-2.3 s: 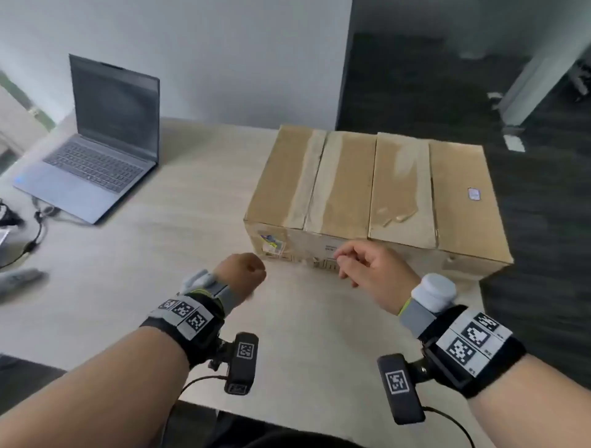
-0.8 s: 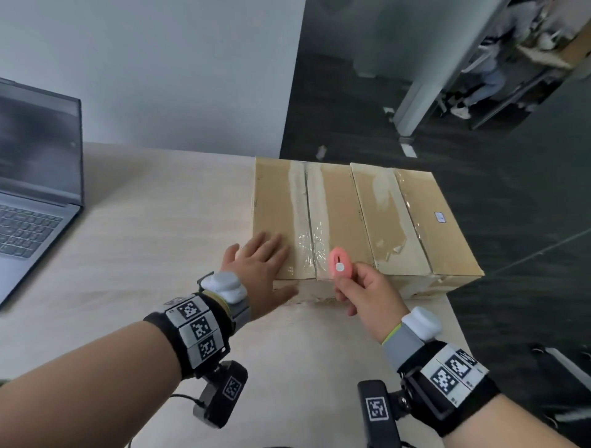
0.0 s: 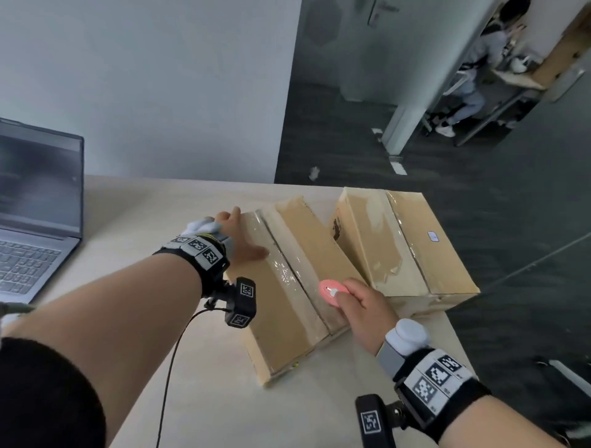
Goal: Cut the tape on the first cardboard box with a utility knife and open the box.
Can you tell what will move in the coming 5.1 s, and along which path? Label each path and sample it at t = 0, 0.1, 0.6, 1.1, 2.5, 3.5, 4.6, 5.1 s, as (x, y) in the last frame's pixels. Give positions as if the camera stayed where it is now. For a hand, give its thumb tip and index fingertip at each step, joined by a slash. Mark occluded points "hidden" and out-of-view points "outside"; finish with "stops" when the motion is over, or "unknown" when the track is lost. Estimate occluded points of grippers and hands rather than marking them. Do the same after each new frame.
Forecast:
brown cardboard box: (291, 286) (295, 287) (303, 346) (298, 335) (286, 329) (307, 342) (308, 323) (310, 324)
small pink utility knife: (332, 292) (335, 303) (314, 286) (301, 267) (283, 260) (334, 351) (377, 394) (391, 378)
left hand: (277, 255)/(238, 215) (273, 257)/(242, 221) (287, 307)/(258, 263) (285, 306)/(264, 259) (283, 304)/(261, 261) (286, 296)/(281, 247) (319, 324)/(311, 273) (336, 406)/(352, 351)
right hand: (339, 291)/(346, 306) (344, 297)/(347, 312) (313, 287)/(312, 293) (299, 265)/(295, 263) (284, 257)/(287, 260) (333, 349)/(338, 356) (373, 391)/(385, 400) (387, 367)/(393, 384)

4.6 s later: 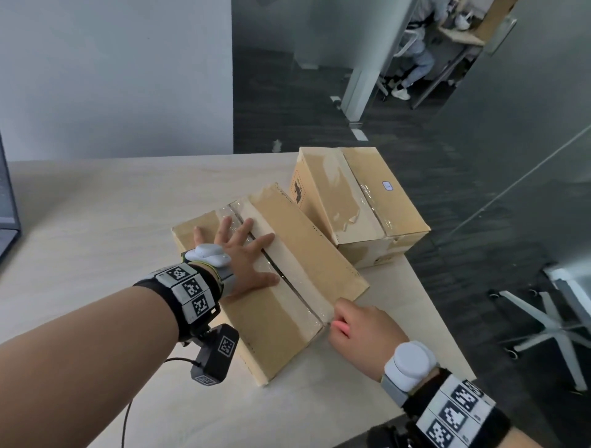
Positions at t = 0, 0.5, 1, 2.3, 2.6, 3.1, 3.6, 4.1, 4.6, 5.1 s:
brown cardboard box: (272, 277) (272, 276) (217, 272) (202, 273) stops
small pink utility knife: (340, 327) (351, 312) (300, 265) (297, 283) (304, 288) (311, 275) (313, 272) (304, 271) (303, 271) (297, 276)
left hand: (282, 276)/(272, 232) (304, 344)/(316, 296) (289, 314)/(275, 273) (289, 312)/(277, 275) (282, 289)/(280, 257) (276, 260)/(257, 273) (281, 276)/(280, 252) (278, 284)/(291, 250) (275, 279)/(288, 261) (278, 280)/(290, 264)
right hand: (337, 325)/(346, 330) (347, 302)/(354, 316) (296, 259)/(296, 267) (293, 280)/(290, 284) (301, 287)/(298, 291) (309, 271)/(305, 274) (310, 270)/(306, 274) (302, 268)/(297, 272) (299, 266)/(295, 270) (294, 275)/(293, 280)

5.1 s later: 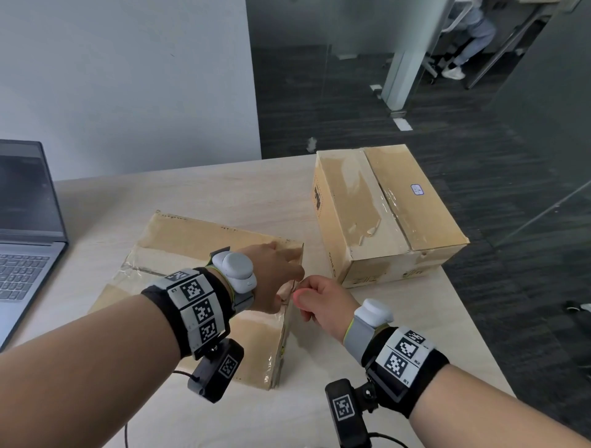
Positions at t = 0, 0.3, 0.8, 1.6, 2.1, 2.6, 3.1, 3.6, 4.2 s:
brown cardboard box: (203, 296) (205, 296) (218, 301) (209, 336) (204, 334) stops
small pink utility knife: (301, 297) (305, 301) (303, 277) (150, 335) (109, 345) (122, 339) (127, 351) (136, 358) (133, 362)
left hand: (279, 301)/(296, 282) (284, 295)/(299, 266) (178, 278)/(149, 245) (136, 315)/(167, 339) (108, 343)/(131, 333) (131, 331)/(136, 333) (137, 342)/(132, 349) (140, 354)/(143, 352) (141, 352)/(140, 352)
right hand: (298, 296)/(295, 303) (303, 299)/(301, 308) (298, 274)/(294, 276) (150, 329)/(152, 318) (182, 347)/(183, 330) (163, 384)/(198, 342) stops

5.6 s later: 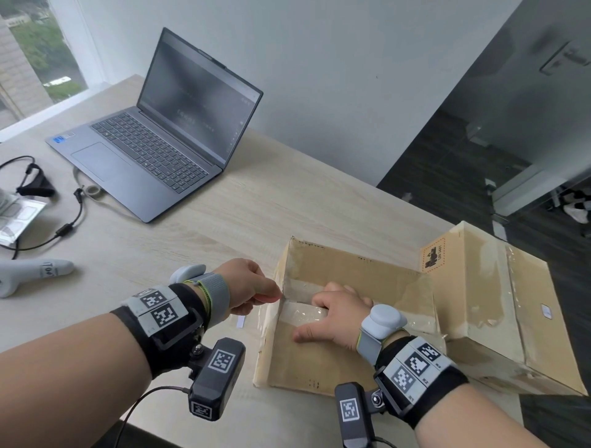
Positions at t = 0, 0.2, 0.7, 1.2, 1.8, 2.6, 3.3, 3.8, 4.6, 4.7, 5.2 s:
brown cardboard box: (349, 321) (349, 320) (350, 322) (350, 321) (352, 322) (348, 321) (348, 323) (348, 323) (349, 324) (349, 324) (357, 334)
small pink utility knife: (268, 297) (269, 299) (266, 302) (268, 302) (267, 291) (260, 284) (270, 299) (214, 295) (220, 324) stops
left hand: (279, 296)/(262, 285) (281, 297)/(265, 288) (271, 305)/(258, 292) (275, 302)/(263, 290) (279, 287)/(259, 280) (270, 272)/(252, 268) (280, 292)/(265, 278) (226, 293)/(219, 292) (224, 286)/(227, 286) (246, 272)/(250, 274) (348, 319)/(339, 304)
right hand: (290, 336)/(322, 323) (289, 336)/(324, 323) (289, 335)/(322, 323) (289, 336)/(322, 323) (297, 318)/(328, 317) (307, 303)/(289, 253) (303, 300)/(288, 252) (304, 301)/(293, 261) (321, 295)/(313, 281) (335, 298)/(330, 290) (400, 327)/(394, 324)

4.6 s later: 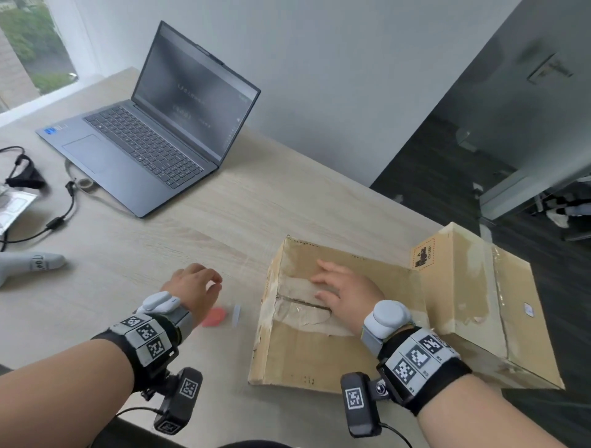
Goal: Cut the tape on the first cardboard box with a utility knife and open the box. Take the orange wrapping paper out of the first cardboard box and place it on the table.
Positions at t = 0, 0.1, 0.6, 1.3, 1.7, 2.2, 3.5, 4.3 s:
brown cardboard box: (342, 319) (342, 319) (350, 329) (403, 421) (357, 379) (339, 382) (341, 399) (333, 385)
left hand: (219, 281)/(222, 281) (241, 267)/(246, 269) (342, 313)/(333, 299) outside outside/(359, 384) outside/(324, 386) (266, 435)/(241, 406) (270, 435)/(246, 400)
right hand: (316, 291)/(308, 277) (330, 293)/(324, 285) (393, 322)/(386, 319) outside outside/(407, 420) outside/(341, 403) outside (403, 413)/(388, 378)

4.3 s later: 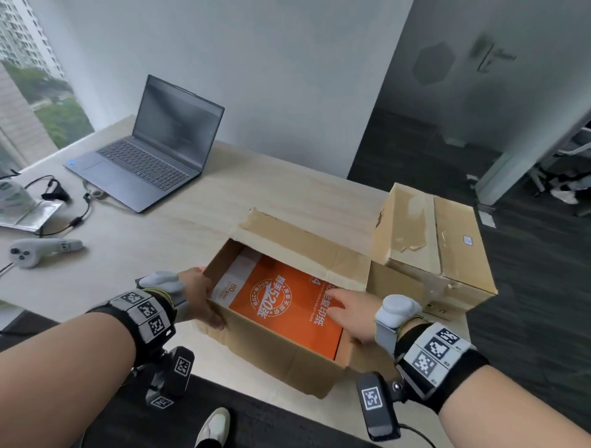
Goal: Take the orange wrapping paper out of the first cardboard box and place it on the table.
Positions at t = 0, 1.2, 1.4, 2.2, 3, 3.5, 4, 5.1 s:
brown cardboard box: (286, 305) (286, 290) (281, 289) (279, 290) (281, 291) (277, 288) (264, 270) (291, 276)
orange wrapped paper pack: (280, 300) (280, 300) (280, 300) (264, 289) (262, 288) (258, 268) (275, 176) (249, 117)
left hand: (228, 329)/(209, 308) (239, 239)/(242, 229) (241, 238)/(249, 229) (238, 239)/(247, 232) (235, 240)/(243, 232) (241, 233)/(241, 229) (237, 177)/(254, 197) (256, 146)/(251, 149)
right hand: (330, 304)/(326, 289) (284, 252)/(285, 248) (289, 265)/(298, 251) (261, 257)/(289, 267) (272, 268)/(287, 265) (279, 265)/(289, 256) (331, 190)/(337, 176) (313, 236)/(323, 220)

